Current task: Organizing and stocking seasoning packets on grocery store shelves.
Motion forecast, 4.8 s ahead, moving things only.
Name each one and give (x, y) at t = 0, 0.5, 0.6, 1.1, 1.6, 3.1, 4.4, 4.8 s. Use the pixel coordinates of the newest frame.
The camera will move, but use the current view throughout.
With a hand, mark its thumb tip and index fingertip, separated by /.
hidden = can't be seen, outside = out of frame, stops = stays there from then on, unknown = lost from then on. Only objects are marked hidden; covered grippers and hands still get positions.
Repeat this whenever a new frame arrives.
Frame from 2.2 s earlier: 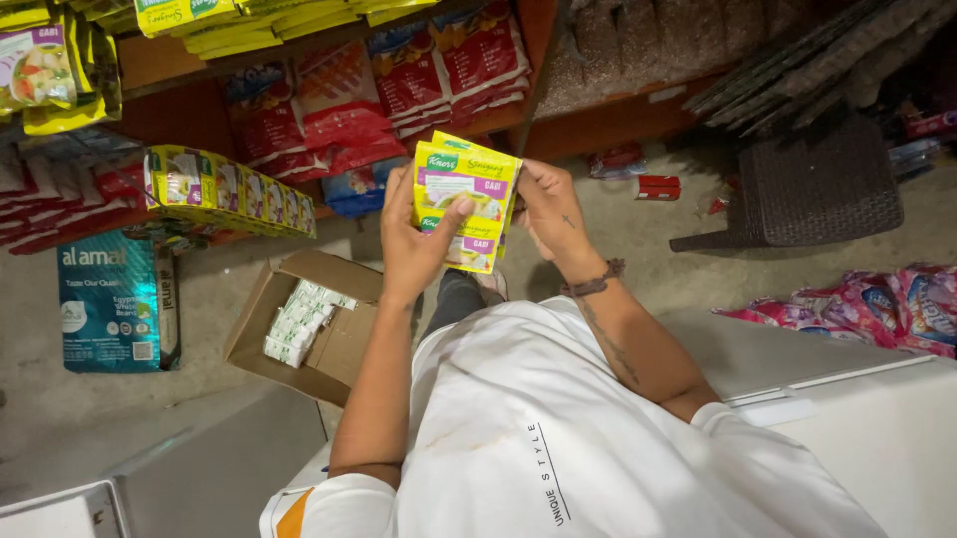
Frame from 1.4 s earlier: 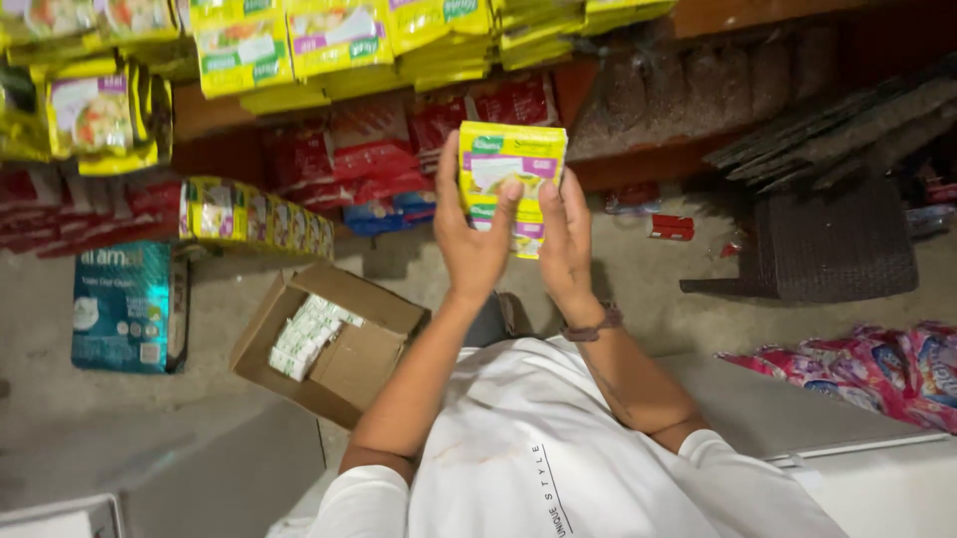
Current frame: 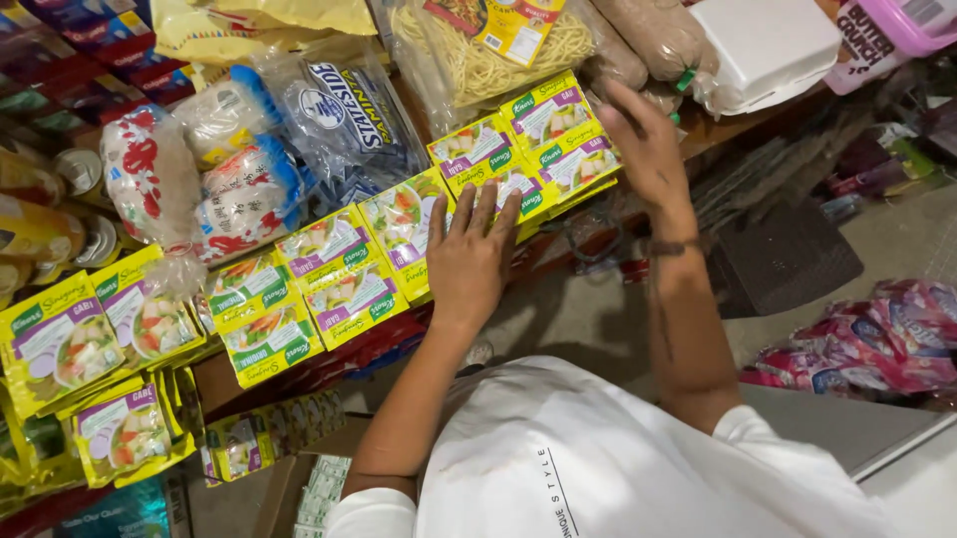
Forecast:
yellow Knorr seasoning packet bundle: (562, 138) (550, 125) (544, 129) (552, 190) hidden hidden hidden hidden
yellow Knorr seasoning packet strip: hidden hidden hidden hidden hidden (239, 480) (552, 359) (577, 357)
left hand: (510, 229)/(514, 192) (507, 219)/(506, 181) (510, 240)/(505, 197) (439, 422)/(426, 409) (310, 527)/(300, 522) (206, 466)/(207, 454) (578, 398)/(560, 366) (562, 344)/(554, 327)
right hand: (604, 111)/(611, 89) (617, 117)/(588, 113) (609, 122)/(593, 111) (458, 358)/(456, 359) (296, 487)/(265, 441) (314, 494)/(270, 433) (539, 359)/(558, 333) (597, 319)/(592, 284)

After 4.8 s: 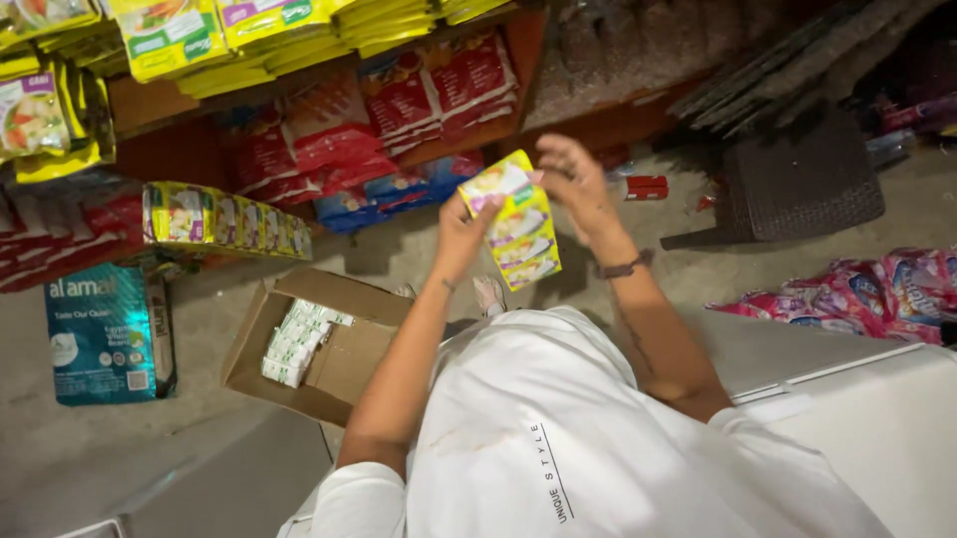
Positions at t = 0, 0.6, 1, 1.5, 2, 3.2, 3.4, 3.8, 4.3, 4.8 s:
yellow Knorr seasoning packet strip: (511, 220) (518, 204) (532, 188) (523, 191) (456, 183) (506, 211) (508, 218) (513, 213) (463, 195) (437, 200)
left hand: (501, 204)/(499, 188) (495, 199)/(490, 197) (498, 192)/(490, 193) (509, 186)/(484, 167) (438, 180)/(438, 158) (495, 211)/(471, 190) (501, 213)/(480, 194) (512, 207)/(479, 177) (472, 206)/(470, 204) (425, 202)/(438, 194)
right hand: (537, 179)/(542, 143) (542, 200)/(541, 191) (558, 188)/(571, 177) (563, 177)/(551, 183) (533, 252)/(543, 214) (557, 198)/(537, 195) (563, 198)/(540, 198) (536, 211)/(532, 186) (525, 244)/(525, 177) (531, 232)/(513, 220)

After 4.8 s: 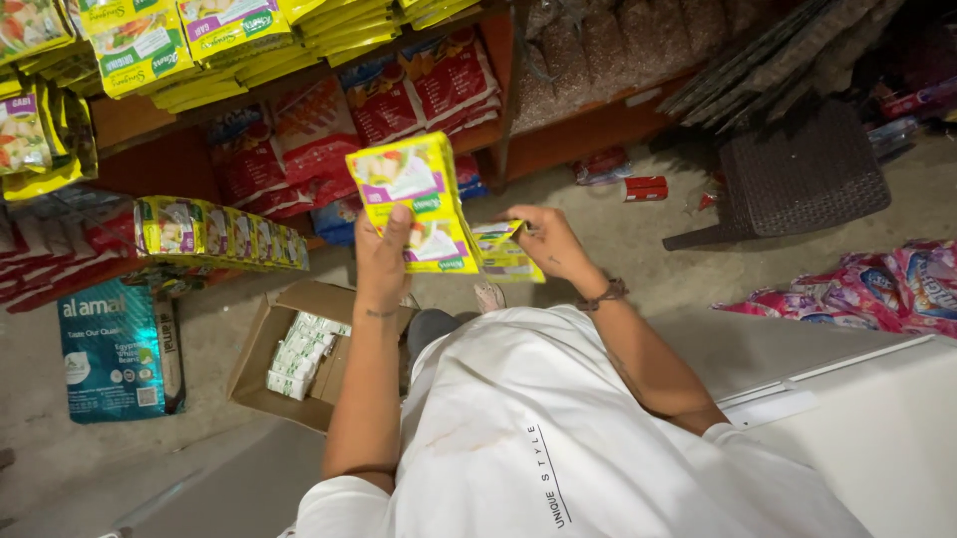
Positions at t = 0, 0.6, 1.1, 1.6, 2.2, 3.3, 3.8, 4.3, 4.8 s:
yellow Knorr seasoning packet strip: (416, 206) (478, 225) (451, 218) (366, 199) (69, 93) outside (12, 103) (30, 130) hidden
left hand: (397, 209)/(413, 200) (475, 227)/(458, 193) (449, 213)/(427, 201) (354, 201)/(286, 162) (28, 197)/outside outside (3, 147)/outside (59, 272)/(51, 267) (198, 273)/(188, 259)
right hand: (514, 233)/(496, 222) (518, 199)/(503, 194) (511, 193)/(491, 191) (379, 188)/(375, 159) (50, 65)/(42, 62) (28, 120)/outside (8, 111)/outside (160, 251)/(150, 252) (213, 256)/(195, 217)

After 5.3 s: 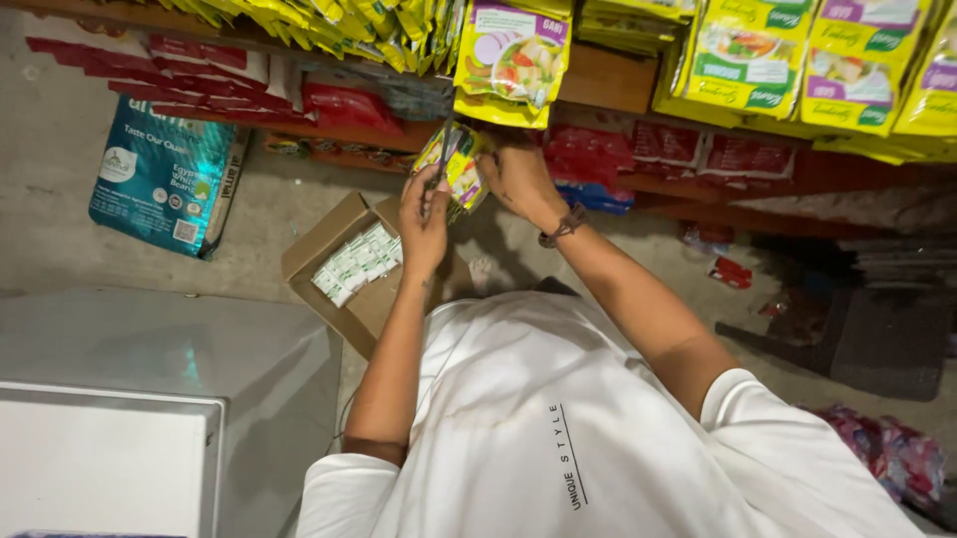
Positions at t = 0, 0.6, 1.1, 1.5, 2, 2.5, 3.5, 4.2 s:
yellow Knorr seasoning packet strip: (461, 169) (461, 167) (479, 175) (552, 198) (724, 273) (741, 283) (754, 344) (777, 373)
left hand: (444, 187)/(439, 168) (435, 184)/(431, 168) (416, 175)/(419, 168) (428, 167)/(428, 162) (467, 190)/(444, 173) (668, 303)/(668, 289) (750, 344)/(741, 338) (762, 358)/(756, 344)
right hand: (481, 155)/(481, 125) (472, 149)/(475, 137) (524, 155)/(528, 162) (642, 200)/(647, 200) (757, 244)/(761, 248) (791, 272)/(790, 271) (799, 321)/(775, 310) (786, 369)/(791, 359)

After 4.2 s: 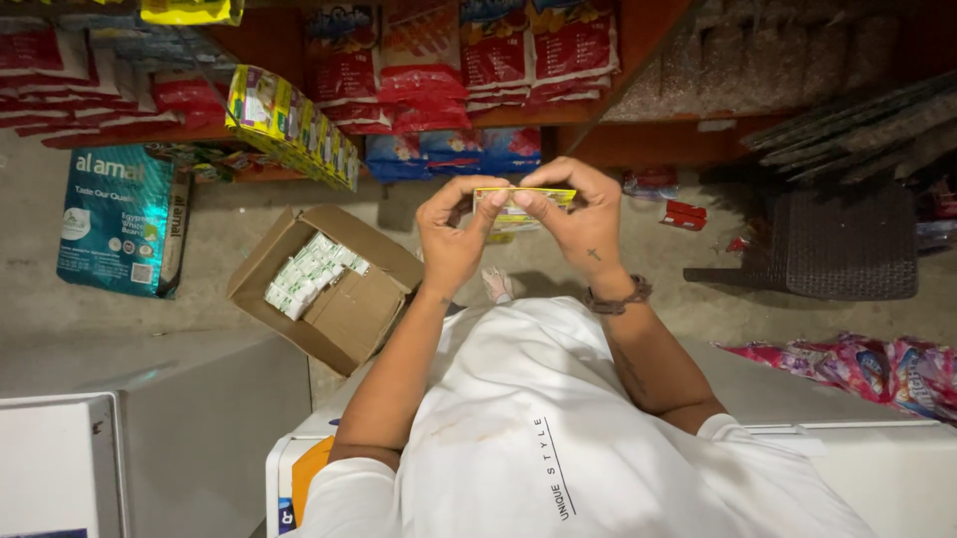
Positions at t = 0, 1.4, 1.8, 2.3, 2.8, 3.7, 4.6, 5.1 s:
yellow Knorr seasoning packet strip: (520, 206) (446, 223) (480, 221) (481, 220) (492, 222) (406, 187) (439, 201) (427, 165)
left hand: (502, 194)/(501, 185) (424, 222)/(434, 204) (479, 220)/(455, 194) (481, 217)/(447, 184) (496, 224)/(458, 179) (404, 196)/(407, 183) (436, 201)/(425, 177) (442, 180)/(384, 157)
right hand: (516, 194)/(521, 184) (509, 196)/(495, 199) (521, 188)/(498, 193) (525, 189)/(500, 200) (513, 200)/(504, 189) (507, 206)/(498, 175) (505, 189)/(488, 160) (451, 184)/(444, 150)

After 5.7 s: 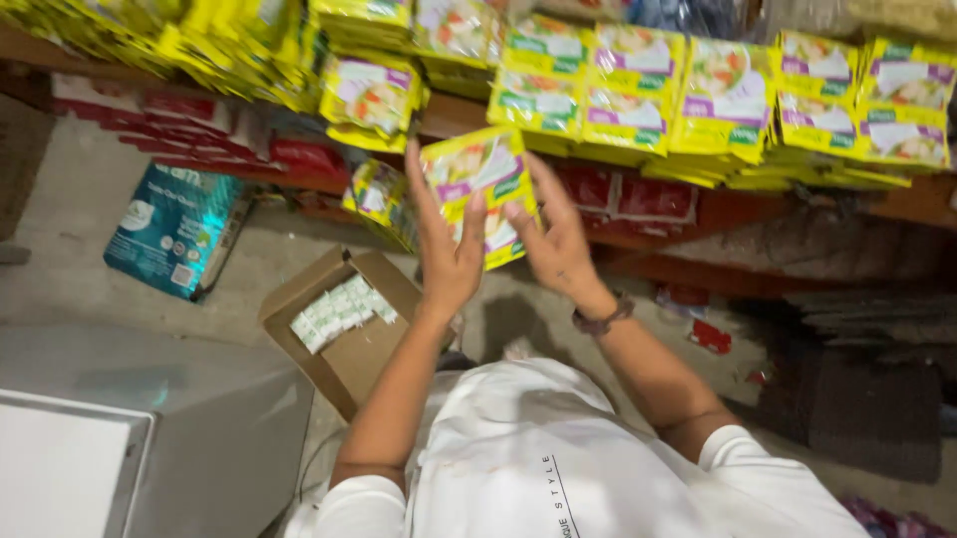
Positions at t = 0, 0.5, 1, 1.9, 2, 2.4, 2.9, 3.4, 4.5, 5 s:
yellow Knorr seasoning packet strip: (480, 197) outside outside (472, 28) (468, 34) (451, 62) hidden hidden hidden hidden
yellow Knorr seasoning packet strip: hidden hidden hidden hidden hidden hidden (391, 198) (397, 205) (491, 234) (576, 262)
left hand: (478, 196)/(414, 148) (426, 53)/outside (426, 47)/outside (438, 36)/outside (429, 41)/outside (313, 149)/(300, 145) (372, 220)/(371, 201) (363, 214)/(366, 209) (357, 207)/(362, 206) (453, 254)/(433, 228)
right hand: (509, 209)/(521, 158) outside outside (468, 72)/outside unknown

